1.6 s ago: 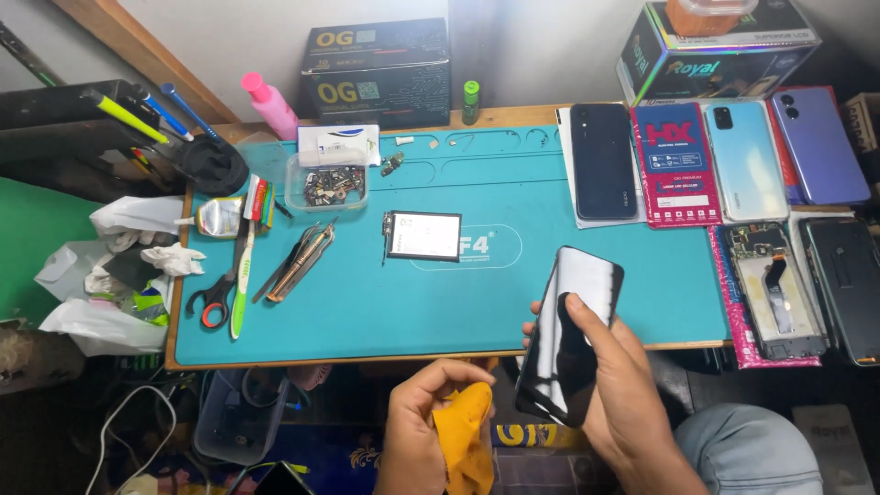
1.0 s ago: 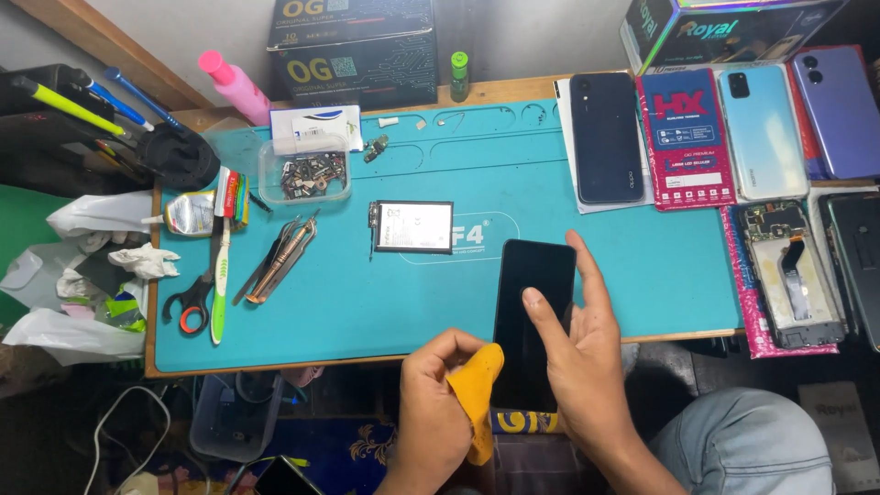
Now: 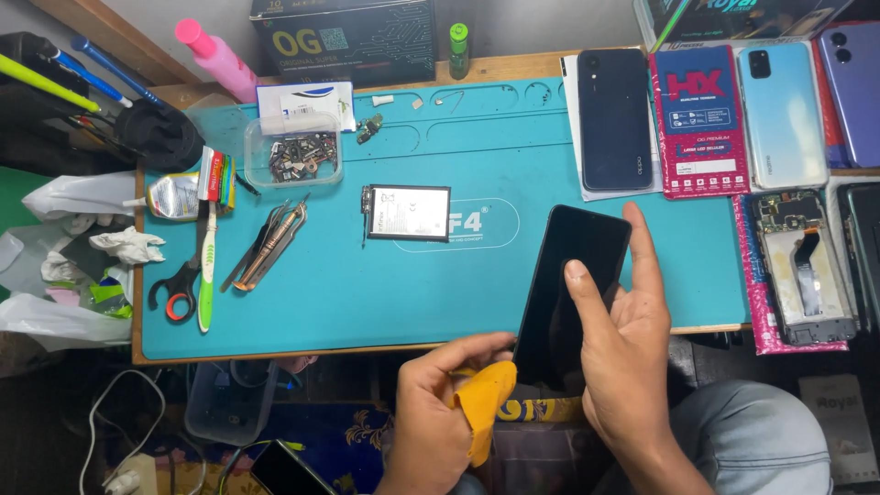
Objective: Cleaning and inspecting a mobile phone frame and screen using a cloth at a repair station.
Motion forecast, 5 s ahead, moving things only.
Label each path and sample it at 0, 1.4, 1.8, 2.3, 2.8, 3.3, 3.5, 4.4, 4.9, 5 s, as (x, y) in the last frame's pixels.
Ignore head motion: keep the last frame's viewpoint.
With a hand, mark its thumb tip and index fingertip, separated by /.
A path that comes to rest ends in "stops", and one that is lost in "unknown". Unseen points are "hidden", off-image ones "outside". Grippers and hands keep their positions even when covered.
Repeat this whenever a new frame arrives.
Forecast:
black smartphone: (571, 300) (529, 351) (538, 348) (558, 345) (552, 354) (527, 356) (544, 346) (561, 357) (536, 365) (535, 362)
yellow cloth: (484, 403) (474, 336) (484, 351) (458, 366) (464, 376) (470, 331) (482, 353) (469, 362) (457, 362) (476, 364)
left hand: (508, 374)/(511, 336) (507, 314)/(498, 277) (518, 327)/(506, 273) (465, 331)/(477, 326) (489, 345)/(491, 304) (492, 307)/(493, 304) (487, 338)/(498, 282) (432, 345)/(430, 341) (463, 350)/(480, 303) (480, 349)/(501, 305)
right hand: (573, 265)/(629, 206) (521, 316)/(563, 246) (530, 316)/(574, 245) (553, 309)/(597, 240) (543, 324)/(587, 244) (517, 325)/(559, 250) (536, 310)/(585, 233) (533, 356)/(523, 358) (523, 347)/(583, 260) (523, 343)/(571, 261)

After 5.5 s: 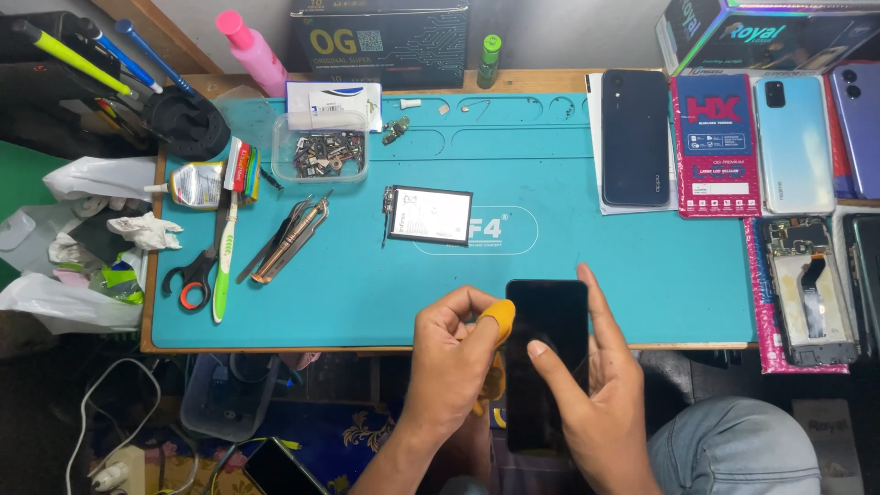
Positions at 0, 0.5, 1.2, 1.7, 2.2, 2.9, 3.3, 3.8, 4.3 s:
black smartphone: (547, 367) (575, 381) (575, 385) (566, 372) (555, 388) (565, 410) (572, 398) (563, 383) (610, 295)
yellow cloth: (496, 327) (491, 330) (486, 337) (500, 363) (480, 346) (492, 348) (464, 365) (464, 354) (523, 369)
left hand: (498, 320)/(508, 325) (496, 320)/(516, 327) (496, 328)/(507, 341) (508, 359)/(525, 303) (487, 322)/(497, 339) (493, 347)/(486, 367) (469, 354)/(505, 342) (478, 335)/(497, 334) (531, 358)/(538, 328)
right hand: (538, 346)/(588, 269) (543, 362)/(572, 272) (540, 368)/(562, 275) (544, 349)/(584, 265) (527, 370)/(567, 280) (516, 412)/(516, 312) (532, 388)/(540, 293) (603, 342)/(579, 271) (611, 258)/(619, 246)

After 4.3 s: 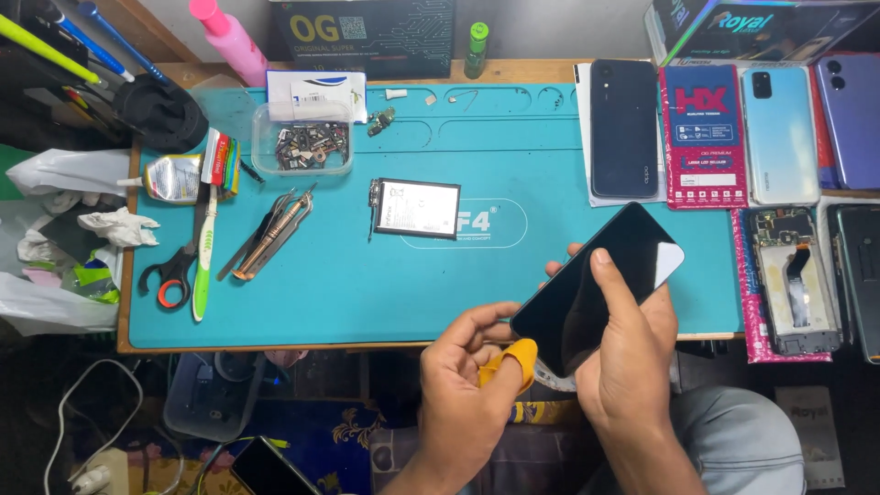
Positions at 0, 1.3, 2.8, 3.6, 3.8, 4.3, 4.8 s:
black smartphone: (597, 289) (577, 293) (580, 297) (548, 339) (542, 352) (554, 348) (543, 351)
yellow cloth: (512, 366) (501, 367) (506, 367) (496, 331) (493, 305) (498, 340) (492, 342)
left hand: (519, 354)/(526, 324) (508, 348)/(519, 347) (517, 355)/(519, 362) (504, 315)/(523, 279) (499, 296)/(510, 304) (508, 321)/(524, 291) (502, 326)/(516, 294)
right hand: (598, 251)/(606, 239) (553, 257)/(572, 240) (565, 262)/(607, 209) (530, 310)/(564, 240) (522, 321)/(555, 248) (533, 320)/(567, 251) (524, 322)/(559, 253)

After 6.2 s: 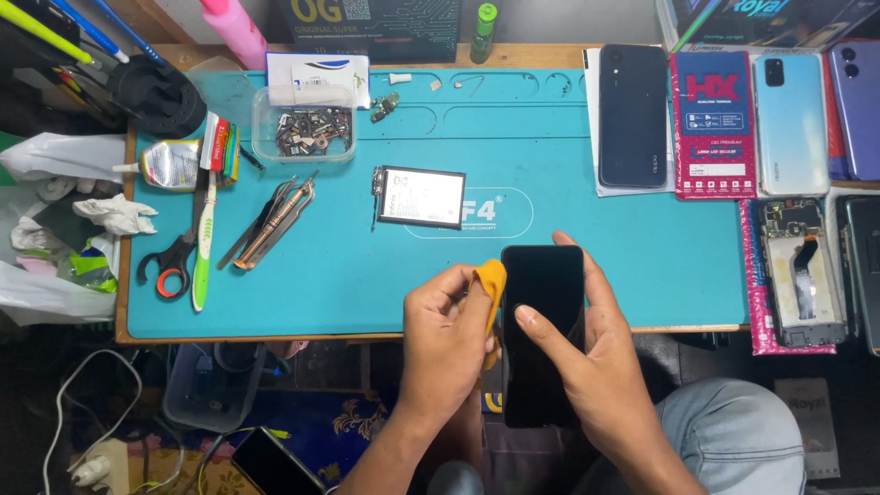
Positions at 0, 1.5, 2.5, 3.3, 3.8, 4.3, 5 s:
black smartphone: (542, 337) (628, 332) (616, 342) (568, 363) (546, 364) (545, 358) (635, 333)
yellow cloth: (490, 302) (491, 330) (488, 337) (476, 367) (484, 355) (483, 363) (505, 350)
left hand: (491, 273)/(504, 295) (432, 324)/(427, 289) (437, 334)/(446, 307) (500, 332)/(510, 304) (509, 320)/(514, 321) (497, 339)/(468, 340) (453, 332)/(446, 316)
right hand: (525, 308)/(560, 233) (593, 335)/(590, 323) (592, 336)/(583, 330) (554, 335)/(609, 252) (530, 336)/(572, 255) (507, 376)/(513, 369) (607, 346)/(608, 360)

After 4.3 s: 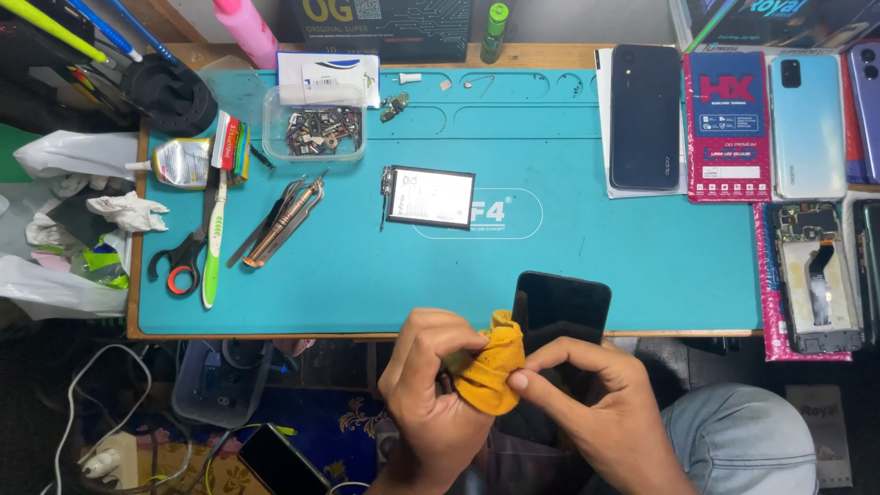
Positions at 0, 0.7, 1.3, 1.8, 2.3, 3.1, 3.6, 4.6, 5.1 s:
black smartphone: (555, 362) (646, 337) (572, 338) (553, 303) (562, 306) (569, 323) (561, 326) stops
yellow cloth: (492, 366) (515, 353) (465, 344) (496, 309) (501, 327) (508, 334) (500, 331) (498, 340) (496, 332)
left hand: (508, 342)/(478, 342) (462, 333)/(456, 317) (480, 295)/(489, 279) (519, 263)/(523, 268) (526, 279)/(532, 263) (531, 297)/(540, 258) (523, 290)/(530, 264) (523, 297)/(531, 270) (519, 292)/(527, 274)
right hand: (516, 379)/(522, 371) (618, 350)/(618, 363) (566, 312)/(636, 225) (545, 265)/(569, 207) (554, 262)/(577, 205) (560, 281)/(579, 223) (553, 289)/(579, 228) (548, 297)/(581, 230) (546, 301)/(579, 233)

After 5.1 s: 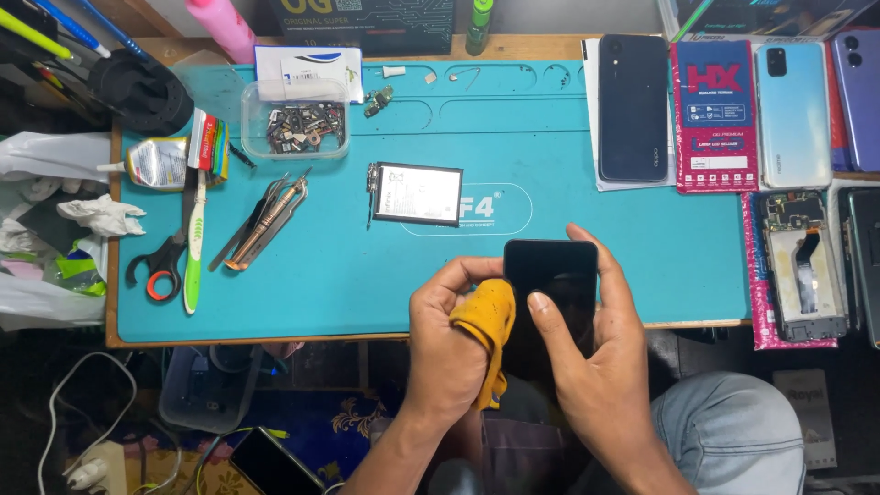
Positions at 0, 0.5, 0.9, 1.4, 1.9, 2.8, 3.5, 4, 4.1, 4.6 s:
black smartphone: (549, 330) (547, 338) (547, 335) (549, 348) (557, 361) (560, 368) (561, 385) (564, 385) (571, 383) (573, 383)
yellow cloth: (487, 331) (486, 338) (485, 341) (483, 338) (484, 344) (457, 342) (485, 351) stops
left hand: (509, 290)/(517, 272) (508, 299)/(514, 274) (504, 297)/(509, 276) (507, 301)/(509, 281) (507, 304)/(516, 279) (471, 297)/(501, 267) (529, 317)/(489, 340) (528, 323)/(489, 346) (524, 324)/(502, 339) (526, 320)/(508, 333)
right hand: (537, 299)/(569, 229) (537, 300)/(565, 233) (537, 300)/(564, 231) (538, 308)/(557, 239) (541, 323)/(556, 251) (546, 332)/(559, 255) (534, 370)/(526, 287) (535, 371)/(518, 288) (541, 365)/(530, 279) (544, 364)/(535, 280)

